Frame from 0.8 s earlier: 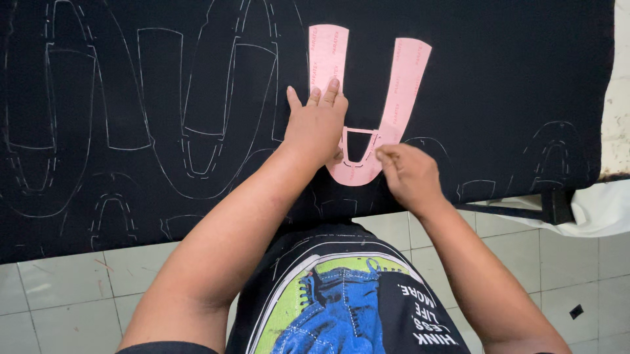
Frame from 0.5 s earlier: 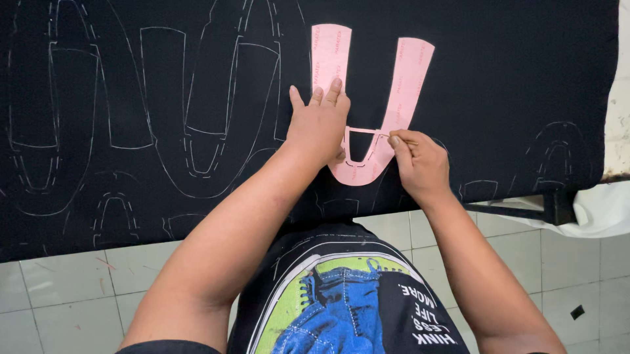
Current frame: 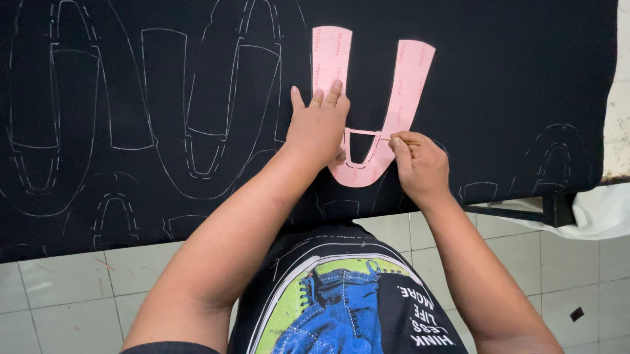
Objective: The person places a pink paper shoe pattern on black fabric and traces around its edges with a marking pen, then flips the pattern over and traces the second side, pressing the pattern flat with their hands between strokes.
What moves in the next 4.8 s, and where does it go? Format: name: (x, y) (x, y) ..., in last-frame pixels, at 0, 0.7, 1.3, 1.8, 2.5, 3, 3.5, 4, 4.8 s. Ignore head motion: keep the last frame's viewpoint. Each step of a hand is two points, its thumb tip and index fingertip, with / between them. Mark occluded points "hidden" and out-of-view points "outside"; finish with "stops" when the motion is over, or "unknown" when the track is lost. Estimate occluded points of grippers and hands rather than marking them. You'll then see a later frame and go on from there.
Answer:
pink paper shoe pattern: (363, 132) (363, 132) (363, 132) (363, 132) (363, 132) (363, 132) (361, 126) (366, 169) (405, 35)
thin yellow marking pen: (402, 142) (394, 143) (357, 160) (356, 140) (354, 135) (390, 124) (394, 162) (421, 137) (466, 95)
left hand: (337, 158)/(342, 97) (336, 159)/(341, 97) (336, 157)/(341, 93) (335, 157)/(341, 96) (335, 156)/(340, 95) (336, 150)/(334, 100) (337, 135)/(325, 119) (330, 198)/(335, 192) (353, 142)/(338, 100)
right hand: (397, 139)/(395, 139) (388, 144)/(391, 142) (352, 163)/(351, 158) (352, 143)/(351, 133) (350, 137)/(350, 132) (394, 118)/(384, 115) (396, 177)/(382, 151) (451, 210)/(423, 205) (442, 100)/(436, 103)

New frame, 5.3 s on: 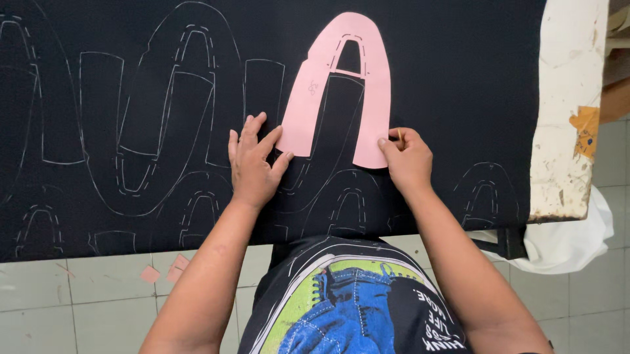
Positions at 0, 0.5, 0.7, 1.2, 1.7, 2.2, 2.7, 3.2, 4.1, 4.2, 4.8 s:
left hand: (290, 155)/(279, 131) (290, 154)/(278, 130) (272, 147)/(274, 132) (265, 148)/(278, 141) (282, 152)/(280, 144) (282, 151)/(279, 143) (288, 156)/(275, 140) (288, 152)/(279, 142) (288, 152)/(279, 141) stops

